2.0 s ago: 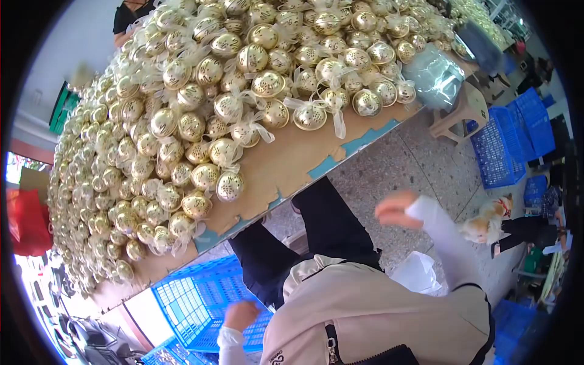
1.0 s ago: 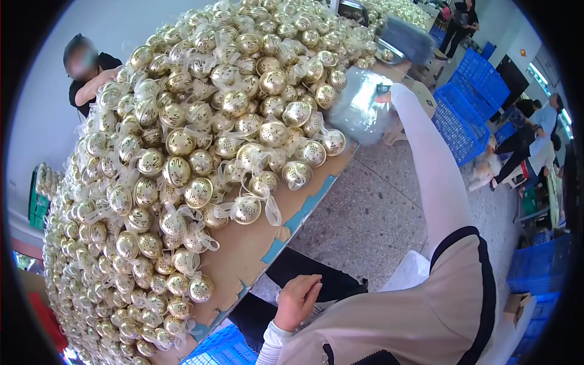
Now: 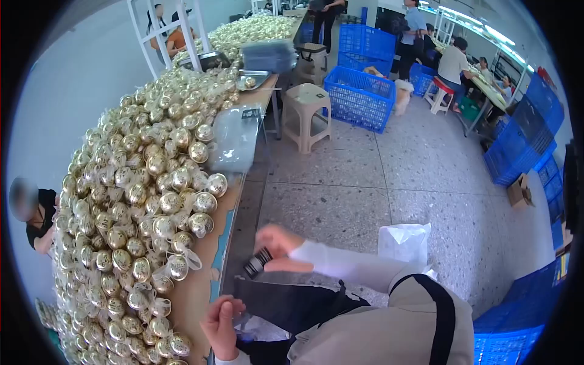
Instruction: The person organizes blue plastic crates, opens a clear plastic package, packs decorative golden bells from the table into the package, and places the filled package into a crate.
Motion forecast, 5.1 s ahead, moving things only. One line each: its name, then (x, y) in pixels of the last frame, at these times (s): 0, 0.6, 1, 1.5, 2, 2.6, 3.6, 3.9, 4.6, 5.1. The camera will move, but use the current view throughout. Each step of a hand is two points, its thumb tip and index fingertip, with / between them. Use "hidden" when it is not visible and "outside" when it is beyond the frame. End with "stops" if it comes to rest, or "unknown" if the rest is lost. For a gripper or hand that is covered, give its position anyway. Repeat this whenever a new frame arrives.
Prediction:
clear plastic package with black label: (253, 287) (265, 309) (256, 313) (223, 302) (228, 309) (257, 316) (324, 312) (333, 307) (278, 287) (238, 346)
left hand: (228, 304)/(232, 299) (250, 320)/(253, 318) (235, 325)/(238, 326) (221, 338)/(224, 337) (216, 351)/(223, 339) (255, 326)/(258, 326) (310, 287)/(300, 288) (352, 284)/(341, 277) (288, 308)/(277, 305) outside/(236, 361)
right hand: (265, 262)/(256, 236) (262, 274)/(255, 271) (274, 249)/(271, 247) (274, 293)/(263, 295) (272, 293)/(271, 295) (257, 296)/(248, 284) (352, 293)/(326, 296) (338, 304)/(312, 293) (317, 320)/(315, 268) (255, 330)/(247, 321)

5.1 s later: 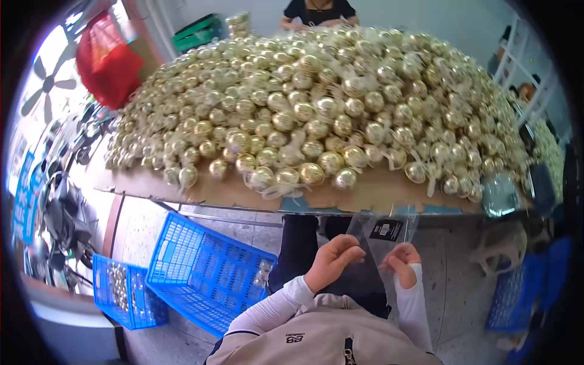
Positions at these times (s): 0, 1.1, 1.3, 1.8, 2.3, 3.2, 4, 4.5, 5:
clear plastic package with black label: (380, 245) (306, 257) (304, 254) (305, 260) (334, 258) (406, 286) (475, 307) (512, 330) hidden
left hand: (356, 250)/(357, 242) (300, 255)/(288, 244) (292, 252)/(282, 250) (288, 243)/(288, 247) (318, 232)/(318, 236) (397, 286)/(395, 291) (485, 301)/(479, 304) (526, 321)/(521, 317) unknown
right hand: (390, 256)/(396, 248) (317, 250)/(317, 235) (318, 247)/(322, 234) (319, 250)/(324, 254) (359, 236)/(354, 240) (407, 313)/(398, 314) (468, 325)/(464, 323) (501, 345)/(498, 344) unknown

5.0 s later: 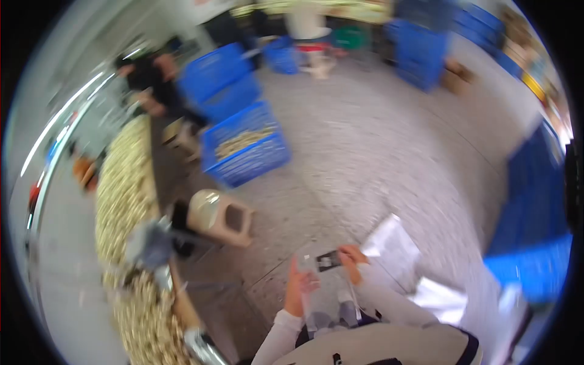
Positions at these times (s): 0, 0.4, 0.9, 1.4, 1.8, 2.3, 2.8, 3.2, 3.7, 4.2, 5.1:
clear plastic package with black label: (328, 290) (354, 264) (359, 184) (419, 119) (461, 104) (489, 87) (512, 91) (524, 97) (514, 94) (498, 90) (514, 116)
left hand: (304, 274)/(295, 259) (330, 229)/(337, 229) (347, 142)/(349, 156) (413, 96)/(415, 101) (464, 94)/(464, 96) (491, 83)/(491, 84) (513, 85)/(513, 86) (529, 96)/(529, 97) (524, 99)/(523, 100) (507, 93)/(506, 95) (520, 127)/(519, 127)
right hand: (339, 256)/(339, 247) (376, 228)/(371, 230) (390, 163)/(379, 172) (438, 109)/(436, 112) (472, 99)/(472, 102) (496, 86)/(496, 91) (516, 92)/(516, 94) (530, 103)/(530, 107) (519, 107)/(519, 111) (503, 102)/(500, 104) (516, 123)/(514, 127)

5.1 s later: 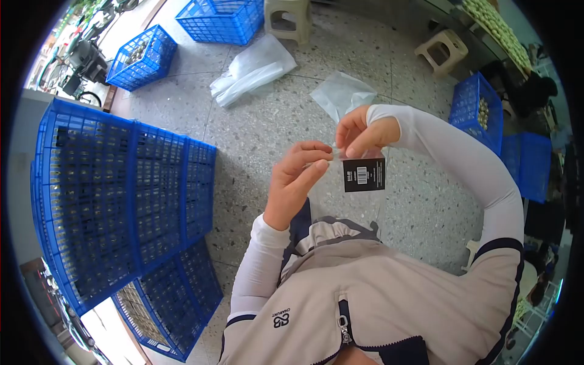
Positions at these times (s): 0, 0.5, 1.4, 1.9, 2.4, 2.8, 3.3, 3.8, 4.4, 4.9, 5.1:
clear plastic package with black label: (349, 193) (230, 73) (142, 9) (131, 12) (129, 9) (113, 21) (142, 44) (144, 49) (123, 76) (110, 81) (131, 87)
blue crate of loose golden bells: (142, 57) (142, 57) (142, 57) (142, 57) (142, 57) (142, 57) (142, 57) (143, 59) (130, 80) (124, 82) (124, 82)
left hand: (323, 164)/(330, 160) (211, 55)/(217, 53) (138, 7)/(140, 5) (130, 10)/(132, 12) (124, 16)/(127, 16) (106, 27)/(111, 30) (141, 44)/(140, 50) (145, 48)/(141, 54) (125, 76)/(122, 82) (108, 87)/(114, 92) (129, 88)/(135, 89)
right hand: (350, 155)/(346, 153) (234, 49)/(237, 50) (146, 3)/(147, 5) (133, 5)/(136, 6) (128, 10)/(131, 10) (116, 20)/(118, 20) (156, 28)/(157, 23) (155, 29)/(155, 31) (133, 50)/(133, 50) (106, 70)/(103, 68) (103, 122)/(99, 126)

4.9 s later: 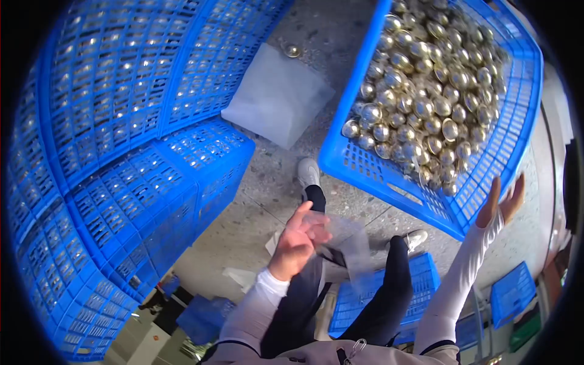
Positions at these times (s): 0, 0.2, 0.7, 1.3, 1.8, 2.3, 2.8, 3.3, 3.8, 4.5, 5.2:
clear plastic package with black label: (339, 251) (305, 216) (311, 211) (360, 267) (496, 265) (550, 201) (549, 233) (540, 267) (550, 258) (554, 263) (511, 246)
mostly empty blue crate: (511, 294) (511, 294) (511, 294) (511, 294) (511, 294) (511, 294) (511, 294) (513, 284) (520, 273) (533, 240) (514, 197)
golden bell with ribbon: (292, 50) (292, 50) (299, 55) (399, 129) hidden hidden hidden hidden hidden hidden hidden
left hand: (306, 247)/(310, 203) (300, 220)/(299, 212) (308, 219)/(303, 202) (360, 239)/(360, 240) (507, 253)/(503, 253) (561, 195)/(554, 194) (562, 230)/(558, 222) (551, 257)/(548, 256) (557, 247)/(554, 244) (558, 245)/(554, 240) (513, 214)/(507, 213)
right hand: (497, 176)/(522, 173) (278, 37)/(272, 9) (296, 60)/(303, 49) (382, 146)/(391, 106) (494, 273)/(494, 268) (498, 283)/(495, 284) (514, 269)/(511, 273) (516, 286)/(516, 290) (523, 269)/(523, 269) (535, 226)/(535, 223) (511, 198)/(517, 199)

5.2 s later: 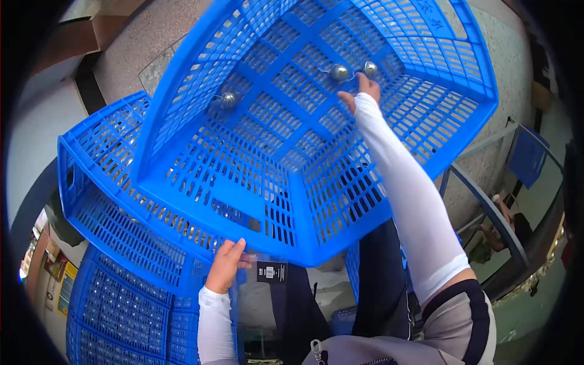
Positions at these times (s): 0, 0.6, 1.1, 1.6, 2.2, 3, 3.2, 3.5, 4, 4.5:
clear plastic package with black label: (260, 292) (266, 274) (262, 275) (265, 300) (262, 288) (255, 323) (264, 332) (268, 352) outside outside
mostly empty blue crate: (306, 123) (295, 134) (281, 141) (318, 113) (309, 123) (300, 109) (304, 113) (365, 156) (364, 253) (358, 268)
golden bell with ribbon: (370, 68) (321, 86) (257, 84) (105, 308) hidden hidden hidden hidden hidden hidden
golden bell with ribbon: (339, 72) (339, 72) (247, 87) (88, 302) hidden hidden hidden hidden hidden hidden
golden bell with ribbon: (229, 99) (229, 99) (229, 99) (229, 99) (256, 105) hidden hidden hidden hidden hidden
left hand: (242, 242)/(246, 239) (245, 240)/(251, 242) (246, 240)/(252, 242) (253, 250)/(251, 233) (252, 250)/(259, 242) (244, 288)/(249, 281) (249, 297)/(246, 284) (250, 360)/(245, 358) outside/(263, 363) outside
right hand: (337, 97)/(354, 74) (322, 93)/(313, 74) (251, 97)/(249, 75) (144, 295)/(124, 263) (253, 114)/(253, 100) (249, 235)/(248, 214) (251, 231)/(250, 222) (323, 288)/(319, 281) (330, 349)/(326, 337) (343, 334)/(349, 329)

